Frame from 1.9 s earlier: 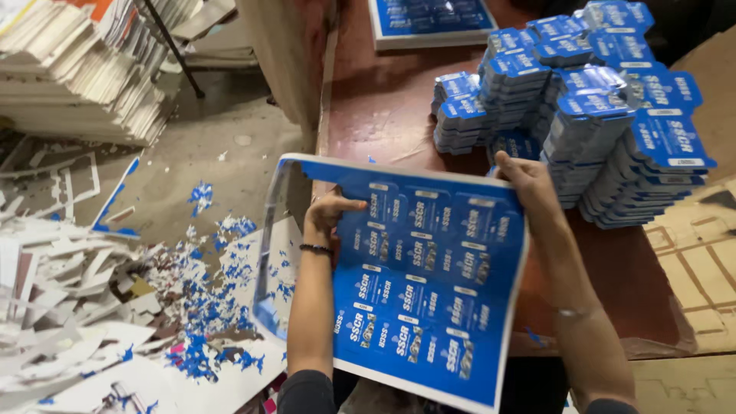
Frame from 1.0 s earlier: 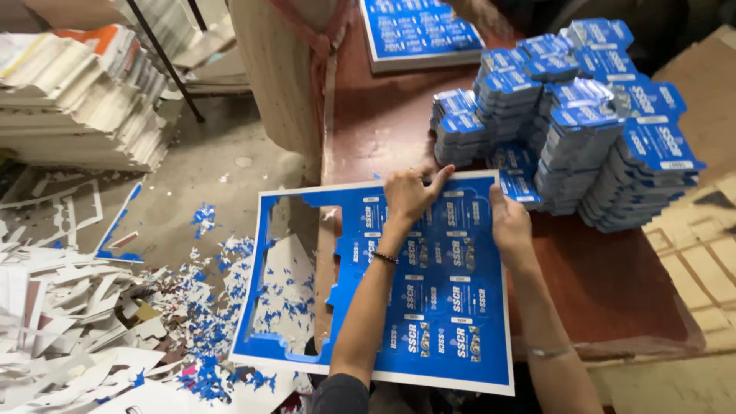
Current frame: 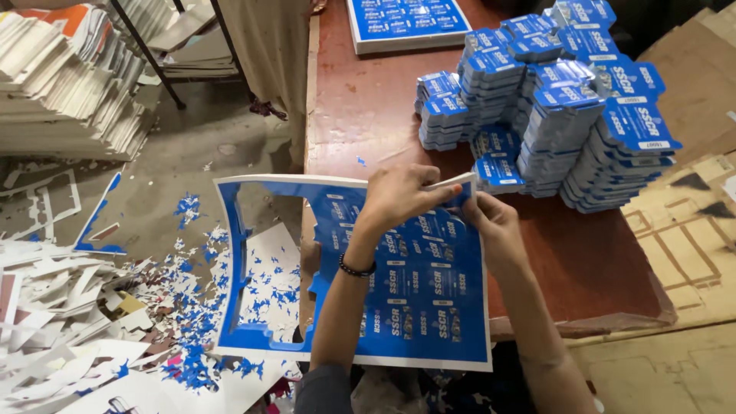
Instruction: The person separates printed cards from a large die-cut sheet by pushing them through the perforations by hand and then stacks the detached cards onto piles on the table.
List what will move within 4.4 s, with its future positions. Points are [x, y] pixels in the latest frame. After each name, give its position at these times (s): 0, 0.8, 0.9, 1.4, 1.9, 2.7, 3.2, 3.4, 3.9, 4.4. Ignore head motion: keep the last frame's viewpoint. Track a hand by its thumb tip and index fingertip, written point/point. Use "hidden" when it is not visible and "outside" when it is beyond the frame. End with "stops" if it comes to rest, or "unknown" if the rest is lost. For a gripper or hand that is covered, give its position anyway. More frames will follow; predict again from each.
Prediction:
bunch of small blue SSCR cards: [444, 232] [447, 228] [445, 224] [444, 227] [425, 263] [418, 251] [440, 214] [418, 241] [439, 281] [497, 266]
left hand: [457, 188]/[428, 200] [425, 159]/[410, 175] [416, 155]/[404, 175] [430, 165]/[404, 174] [396, 157]/[386, 168] [420, 264]/[383, 224] [419, 253]/[383, 220] [410, 255]/[388, 220] [423, 262]/[396, 222] [401, 285]/[369, 237]
right hand: [466, 204]/[452, 199] [432, 209]/[448, 193] [429, 204]/[439, 189] [421, 188]/[441, 190] [432, 276]/[440, 269] [431, 264]/[424, 244] [455, 203]/[448, 191] [445, 266]/[439, 252] [463, 315]/[453, 306] [536, 268]/[543, 255]

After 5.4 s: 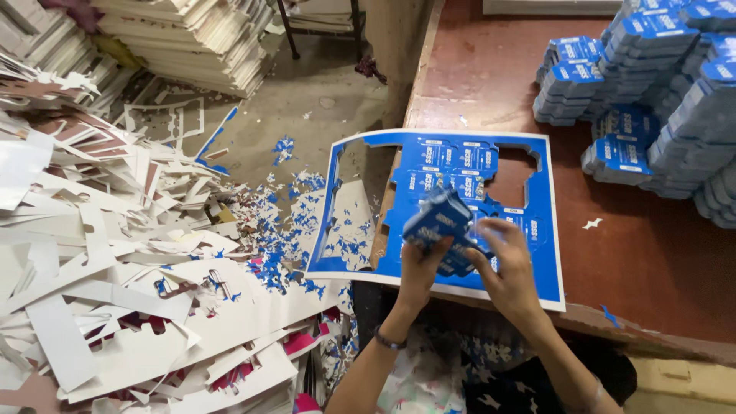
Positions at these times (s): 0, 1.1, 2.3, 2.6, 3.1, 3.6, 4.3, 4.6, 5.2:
bunch of small blue SSCR cards: [444, 231] [394, 249] [478, 238] [513, 221] [566, 173] [618, 132] [623, 143] stops
left hand: [454, 241]/[450, 230] [416, 257]/[406, 243] [451, 230]/[444, 210] [491, 206]/[482, 194] [497, 179]/[484, 171] [488, 187]/[475, 182] [479, 170]/[474, 167] [441, 131]/[423, 122] [450, 127]/[445, 116]
right hand: [467, 248]/[480, 216] [424, 253]/[431, 204] [508, 252]/[507, 234] [540, 241]/[535, 229] [597, 206]/[587, 199] [632, 145]/[634, 146] [570, 158]/[567, 149] [504, 142]/[494, 140] [485, 131]/[482, 123]

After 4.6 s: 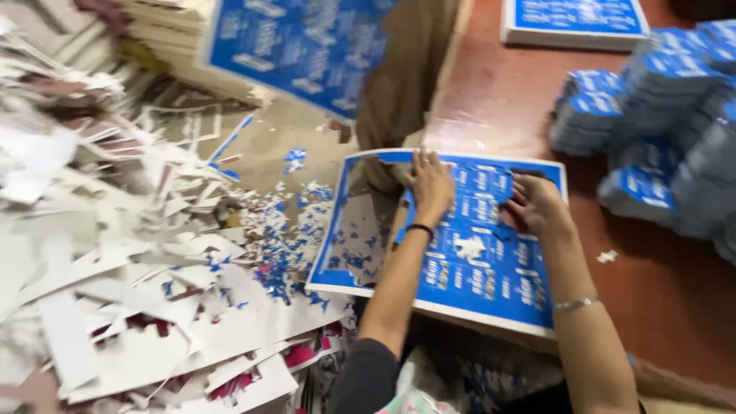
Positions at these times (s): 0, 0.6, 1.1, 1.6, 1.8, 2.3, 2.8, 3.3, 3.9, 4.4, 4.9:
stack of blue die-cut sheets with small cards: [443, 236] [448, 232] [456, 233] [453, 235] [464, 235] [453, 254] [392, 236] stops
torn blue die-cut sheet with large and small cards: [297, 34] [297, 34] [490, 103] [458, 106] [430, 114] [399, 163] [500, 262] [512, 285] [502, 270] [491, 267] [477, 265]
bunch of large blue SSCR cards: [300, 79] [300, 79] [458, 134] [422, 134] [399, 133] [382, 166] [507, 304] [539, 352] [529, 346] [539, 359] [553, 354]
left hand: [457, 162]/[440, 152] [466, 159]/[461, 148] [446, 134]/[458, 135] [406, 130]/[408, 126] [386, 138]/[393, 136] [368, 208]/[382, 205] [513, 362]/[523, 350] outside [449, 374]/[457, 365] [444, 383]/[448, 366] [418, 378]/[388, 347]
right hand: [520, 176]/[509, 174] [501, 165]/[498, 157] [499, 178]/[502, 167] [491, 179]/[488, 173] [489, 177]/[486, 174] [495, 179]/[491, 176] [617, 299]/[583, 286] [622, 404]/[608, 384] [563, 365]/[570, 347] [559, 366]/[552, 363] [577, 369]/[551, 356]

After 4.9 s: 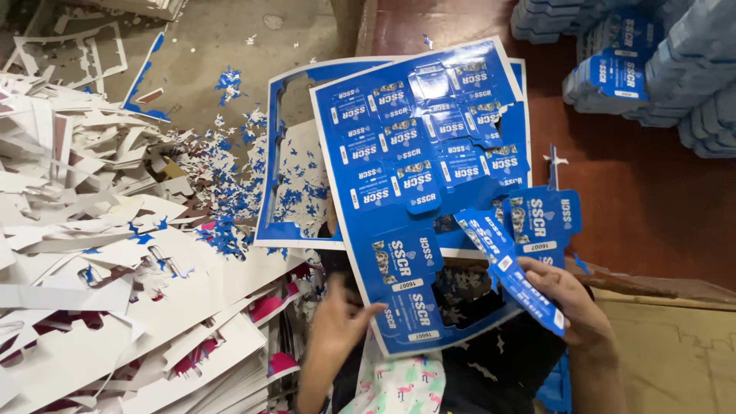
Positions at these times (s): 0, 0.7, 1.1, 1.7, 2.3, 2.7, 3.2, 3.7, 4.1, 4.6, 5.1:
bunch of large blue SSCR cards: [508, 268] [571, 299] [517, 251] [489, 287] [548, 254] [429, 293] [425, 281] [509, 314] [442, 285] [440, 299] [494, 317]
left hand: [379, 305]/[348, 279] [467, 210]/[473, 172] [503, 285]/[455, 196] [512, 254]/[509, 214] [373, 266]/[351, 233] [373, 292]/[388, 284] [373, 278]/[389, 280] [349, 267]/[369, 272] [398, 314]/[377, 278] [433, 304]/[434, 294] [468, 310]/[475, 302]
right hand: [532, 274]/[508, 264] [571, 306]/[548, 302] [525, 260]/[512, 275] [490, 288]/[478, 303] [551, 277]/[548, 272] [448, 297]/[451, 298] [437, 301]/[435, 281] [511, 302]/[485, 289] [460, 305]/[453, 293] [475, 290]/[471, 292] [530, 296]/[527, 296]

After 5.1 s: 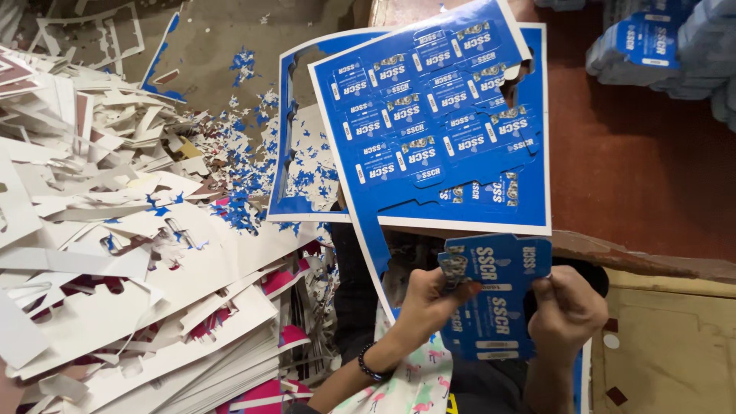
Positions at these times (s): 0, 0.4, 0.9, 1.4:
bunch of large blue SSCR cards: [497, 294] [402, 242] [544, 215] [477, 221]
left hand: [470, 288]/[477, 279] [395, 253]/[401, 251] [351, 232]/[370, 242] [433, 230]/[444, 189]
right hand: [534, 274]/[531, 274] [524, 302]/[515, 282] [582, 260]/[581, 256] [558, 232]/[551, 226]

